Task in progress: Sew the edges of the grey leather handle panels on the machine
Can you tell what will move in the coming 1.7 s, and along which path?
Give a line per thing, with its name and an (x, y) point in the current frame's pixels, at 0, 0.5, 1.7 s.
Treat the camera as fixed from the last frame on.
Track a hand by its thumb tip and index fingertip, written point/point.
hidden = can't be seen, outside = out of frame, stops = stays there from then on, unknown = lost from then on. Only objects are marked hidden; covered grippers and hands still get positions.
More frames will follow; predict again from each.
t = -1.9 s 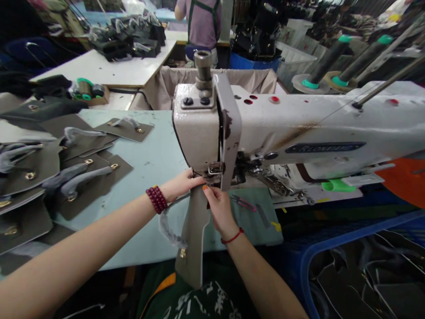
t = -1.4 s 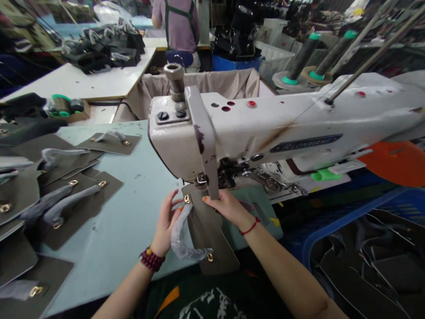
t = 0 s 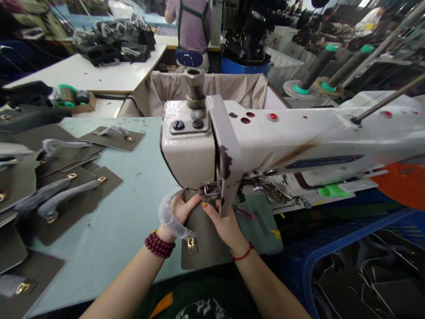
grey leather panel with wrapped handle: (203, 226) (198, 220) (181, 207)
left hand: (203, 193)/(203, 192) (200, 190)/(202, 182) unknown
right hand: (205, 204)/(205, 212) (203, 199)/(205, 212) (206, 195)/(199, 207)

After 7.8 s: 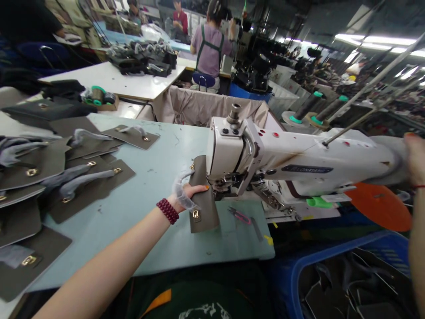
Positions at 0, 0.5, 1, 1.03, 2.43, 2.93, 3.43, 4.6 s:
grey leather panel with wrapped handle: (203, 195) (204, 198) (205, 202) (205, 201) (204, 199) (201, 201) (198, 197) (185, 193)

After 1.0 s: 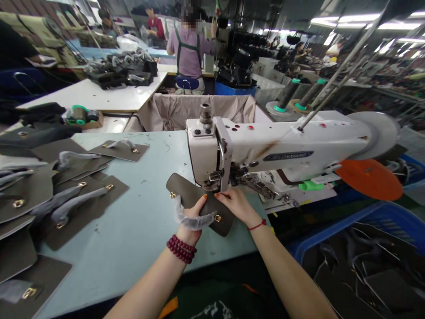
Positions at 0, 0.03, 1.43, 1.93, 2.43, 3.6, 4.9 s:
grey leather panel with wrapped handle: (199, 204) (200, 204) (198, 201) (195, 204) (192, 201) (179, 198) (169, 209)
right hand: (217, 195)/(218, 205) (217, 195)/(219, 205) (208, 200)/(212, 212) (210, 208)/(208, 220) (208, 201)/(207, 212) (209, 197)/(210, 211) (210, 209)/(207, 221)

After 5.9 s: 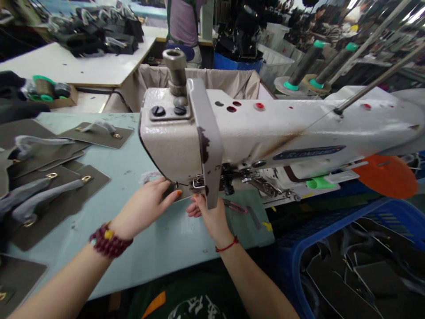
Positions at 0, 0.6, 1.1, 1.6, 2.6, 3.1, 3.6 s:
grey leather panel with wrapped handle: (169, 193) (153, 201) (147, 202) (163, 233) (162, 224) (165, 241) (192, 247)
left hand: (180, 195)/(176, 194) (192, 192)/(187, 201) (190, 189)/(187, 200) (200, 199)/(201, 199) unknown
right hand: (198, 192)/(190, 203) (195, 216)/(189, 228) (195, 216)/(189, 228) (202, 202)/(199, 213) (183, 194)/(186, 209) (188, 195)/(191, 209) (196, 197)/(201, 209)

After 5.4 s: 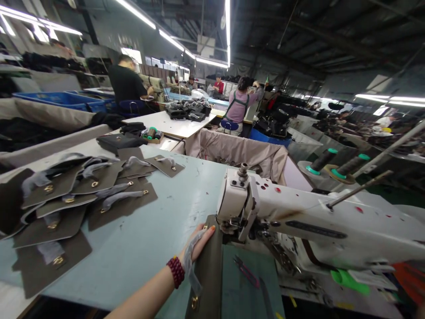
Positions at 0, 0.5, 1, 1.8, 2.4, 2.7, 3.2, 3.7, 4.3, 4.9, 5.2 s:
grey leather panel with wrapped handle: (207, 270) (206, 268) (178, 269) (198, 201) stops
grey leather panel with wrapped handle: (123, 202) (123, 202) (123, 202) (139, 213) (177, 287) (203, 303) (195, 310) (192, 221) (201, 215) stops
left hand: (212, 226)/(215, 224) (213, 225)/(213, 225) (192, 234)/(190, 227) (143, 211)/(145, 208) (141, 275)/(142, 252) (165, 272)/(173, 265) (155, 255)/(169, 254) (191, 229)/(189, 217) (204, 215)/(204, 207) (207, 232)/(201, 236) (206, 231)/(202, 233)

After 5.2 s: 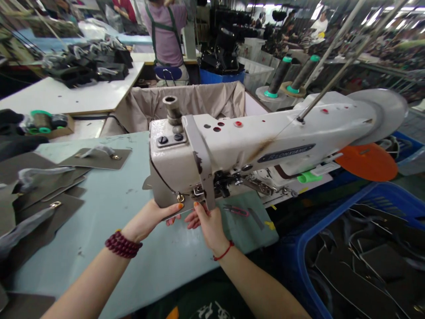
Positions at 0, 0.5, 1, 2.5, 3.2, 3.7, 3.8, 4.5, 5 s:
grey leather panel with wrapped handle: (147, 183) (147, 183) hidden (167, 183) (115, 220) (109, 223) (118, 188) hidden hidden
grey leather panel with wrapped handle: (169, 193) (167, 191) (161, 192) (174, 223) (174, 223) (174, 223) (174, 223) (175, 222) (152, 230)
pink thread snips: (238, 211) (238, 211) (238, 211) (243, 212) (192, 208) (196, 217) (218, 224) (238, 213) (238, 213)
left hand: (183, 206)/(180, 211) (181, 203)/(178, 206) (182, 207)/(181, 209) (169, 171)/(170, 167) (107, 194)/(107, 188) (112, 187)/(111, 185) (122, 163)/(120, 154) (189, 217)/(188, 198) (190, 217)/(195, 201)
right hand: (197, 200)/(191, 214) (193, 199)/(185, 212) (192, 198)/(186, 213) (245, 214)/(242, 215) (195, 210)/(198, 213) (199, 219)/(200, 224) (218, 225)/(218, 233) (205, 208)/(203, 218) (201, 208)/(198, 220)

